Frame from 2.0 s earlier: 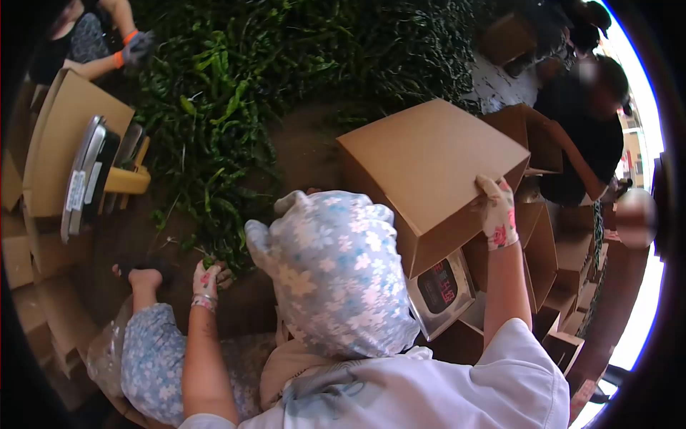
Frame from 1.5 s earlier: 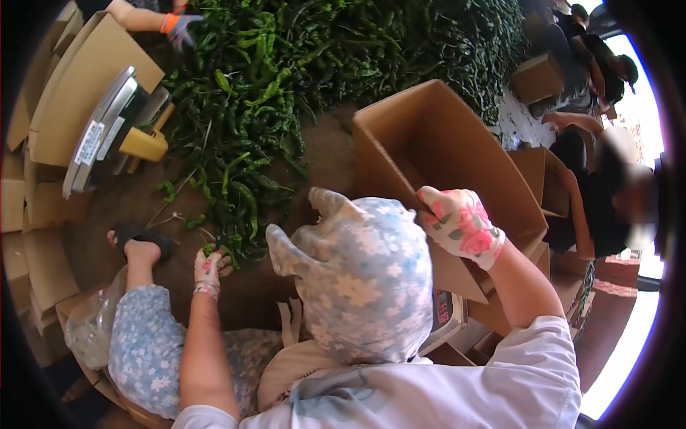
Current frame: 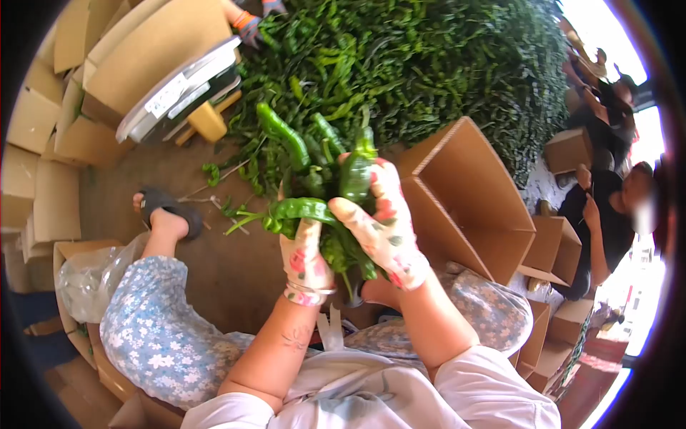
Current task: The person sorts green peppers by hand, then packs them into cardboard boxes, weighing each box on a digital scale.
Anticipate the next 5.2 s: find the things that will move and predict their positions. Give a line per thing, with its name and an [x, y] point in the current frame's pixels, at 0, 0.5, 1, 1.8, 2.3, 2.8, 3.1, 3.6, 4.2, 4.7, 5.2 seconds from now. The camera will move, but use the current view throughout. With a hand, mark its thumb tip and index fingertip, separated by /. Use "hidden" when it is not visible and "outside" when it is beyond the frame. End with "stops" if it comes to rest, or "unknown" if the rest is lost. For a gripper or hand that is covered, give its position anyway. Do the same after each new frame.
thick green pepper: [358, 169] [583, 135] hidden hidden hidden hidden hidden hidden hidden hidden hidden
bunch of green peppers: hidden hidden hidden [292, 165] [292, 165] [292, 165] [292, 165] [295, 161] [296, 141] [376, 117] hidden
left hand: [315, 206]/[303, 178] [435, 232]/[432, 212] [313, 280]/[310, 261] [320, 257]/[311, 247] [304, 220]/[306, 211] [421, 168]/[411, 133] [220, 204]/[221, 207] [250, 149]/[263, 149] [274, 125]/[276, 132] [304, 156]/[322, 129] [356, 200]/[359, 193]
right hand: [338, 208]/[351, 169] [563, 166]/[555, 132] unknown

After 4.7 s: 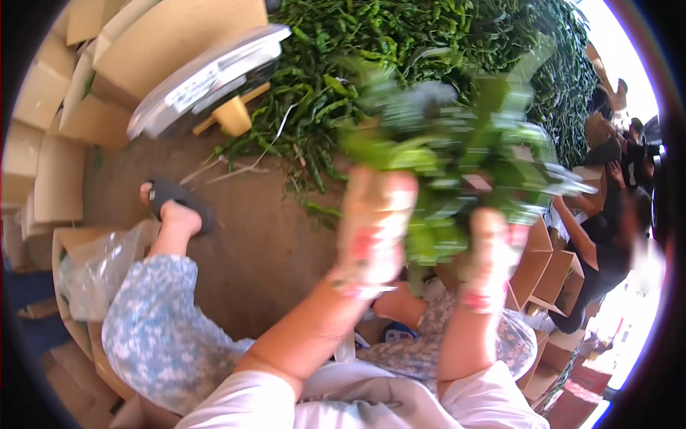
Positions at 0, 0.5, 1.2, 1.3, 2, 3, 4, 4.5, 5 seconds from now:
bunch of green peppers: hidden hidden [317, 141] [317, 141] [327, 132] [405, 79] hidden hidden hidden
white string: [248, 170] [248, 170] [248, 170] [248, 170] [248, 170] [248, 170] [404, 216] [234, 215] [263, 215]
left hand: [368, 188]/[385, 156] [395, 226]/[397, 218] [319, 191]/[319, 180] [327, 182]/[336, 170] [301, 99]/[300, 106] [398, 67]/[375, 50] [526, 203]/[533, 212] [243, 322]/[242, 319] [244, 152]/[227, 135]
right hand: [487, 212]/[503, 176] [559, 247]/[561, 230] [372, 190]/[364, 178] [371, 192]/[365, 185] [384, 158]/[381, 157] [417, 95]/[428, 76] [509, 270]/[526, 218] [335, 268]/[336, 242] [302, 167]/[298, 155]

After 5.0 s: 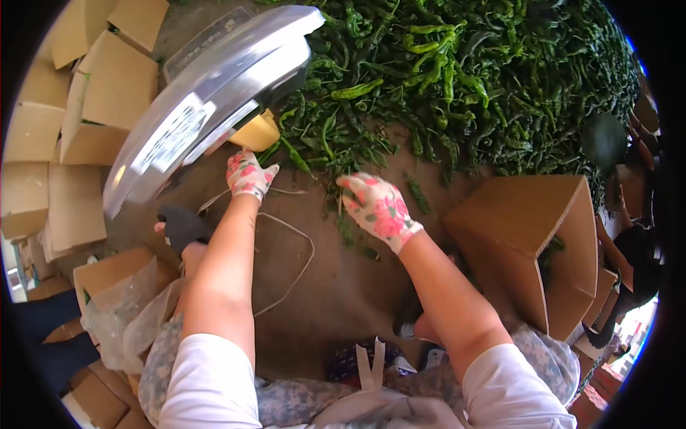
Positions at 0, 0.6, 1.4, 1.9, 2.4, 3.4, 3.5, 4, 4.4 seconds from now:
handful of long green peppers: hidden [302, 166] [284, 188] [298, 224] [486, 273] hidden hidden hidden hidden
handful of dark green peppers: hidden [381, 98] [371, 105] [438, 182] [608, 268] hidden hidden hidden hidden
handful of green peppers: hidden hidden hidden hidden hidden [398, 151] [391, 151] [489, 234] [569, 262]
small handful of green peppers: hidden hidden hidden hidden hidden [304, 181] [308, 180] [370, 159] [352, 162]
left hand: [272, 168]/[249, 148] [303, 174]/[295, 160] [296, 192]/[293, 176] [304, 238]/[304, 221] [492, 309]/[491, 274] [301, 192]/[294, 179] [298, 192]/[295, 177] [356, 169]/[366, 145] [355, 192]/[354, 167]
right hand: [346, 197]/[341, 181] [370, 141]/[367, 135] [378, 128]/[382, 103] [430, 202]/[437, 177] unknown

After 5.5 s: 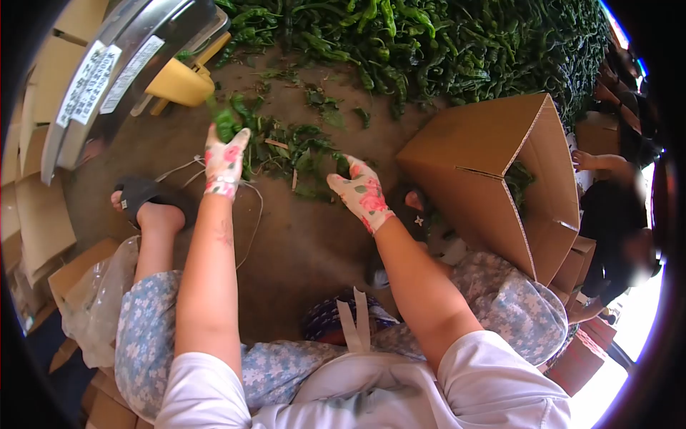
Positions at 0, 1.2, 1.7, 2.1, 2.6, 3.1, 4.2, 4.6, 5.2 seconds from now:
clump of pepper leaves and scraps: [292, 156] [292, 156] [276, 137] [299, 148] [293, 161] [291, 171] [321, 208] [310, 183] [203, 245]
left hand: [245, 129]/[233, 121] [344, 139]/[351, 112] [254, 144]/[240, 123] [286, 162]/[283, 137] [219, 145]/[204, 130] [277, 184]/[267, 167] [357, 130]/[362, 107] [305, 194]/[302, 168] [197, 214]/[196, 194]
right hand: [331, 180]/[333, 163] [439, 161]/[440, 134] [314, 150]/[316, 123] [277, 97]/[270, 87] [264, 132]/[260, 124] [227, 103]/[220, 87] [366, 187]/[369, 167] [317, 201]/[328, 169] [208, 211]/[194, 196]

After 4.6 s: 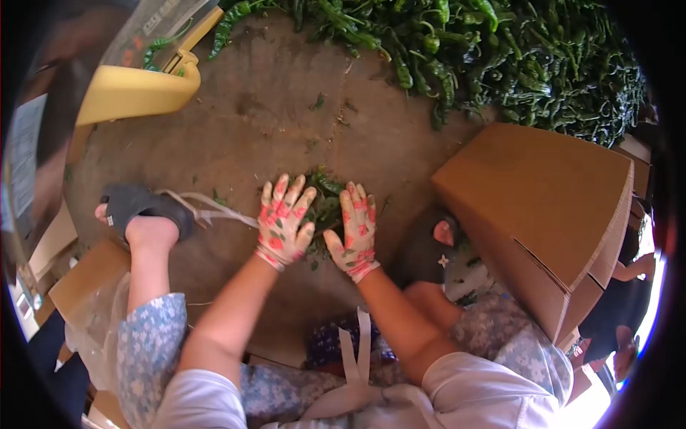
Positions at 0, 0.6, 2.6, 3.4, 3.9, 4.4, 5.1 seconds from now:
open cardboard box: [541, 214] [541, 214] [541, 214] [541, 214] [541, 214] [567, 300] [510, 356]
clump of pepper leaves and scraps: [320, 209] [181, 331] hidden hidden hidden hidden hidden
left hand: [314, 221]/[312, 187] [171, 282]/[167, 254] [308, 212]/[314, 200] [57, 368]/[52, 363] unknown
right hand: [328, 229]/[345, 191] [179, 295]/[164, 259] [456, 257]/[457, 247] [535, 394]/[563, 395] [545, 376]/[577, 342] [562, 421]/[567, 413] outside

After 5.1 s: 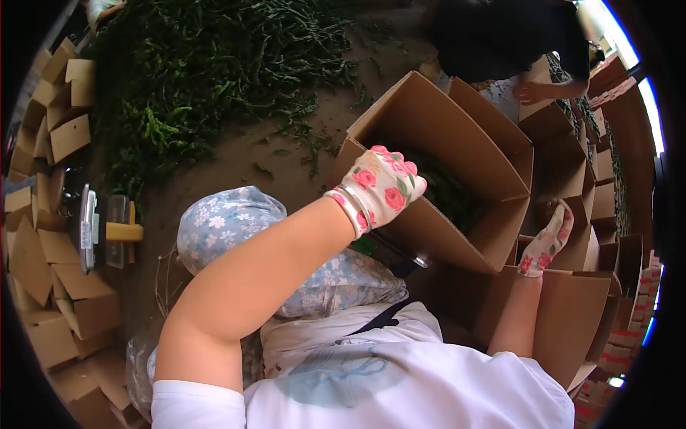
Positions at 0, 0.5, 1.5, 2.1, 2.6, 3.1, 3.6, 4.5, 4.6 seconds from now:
handful of small green peppers: hidden hidden hidden [225, 188] [223, 176] [216, 182] [188, 222] [173, 234] [171, 237]
left hand: [398, 191]/[403, 187] [365, 159]/[372, 141] [209, 235]/[212, 231] [219, 179]/[224, 179] [218, 166]/[225, 163] [214, 177]/[217, 175] [182, 215]/[184, 212] [166, 230]/[168, 226] [164, 233]/[166, 228]
right hand: [557, 206]/[554, 197] [410, 268]/[405, 271] [311, 153]/[321, 152] [250, 144]/[251, 141] [252, 141]/[250, 137] [263, 152]/[264, 144] [273, 153]/[272, 144] [215, 218]/[209, 212] [210, 215]/[202, 210]

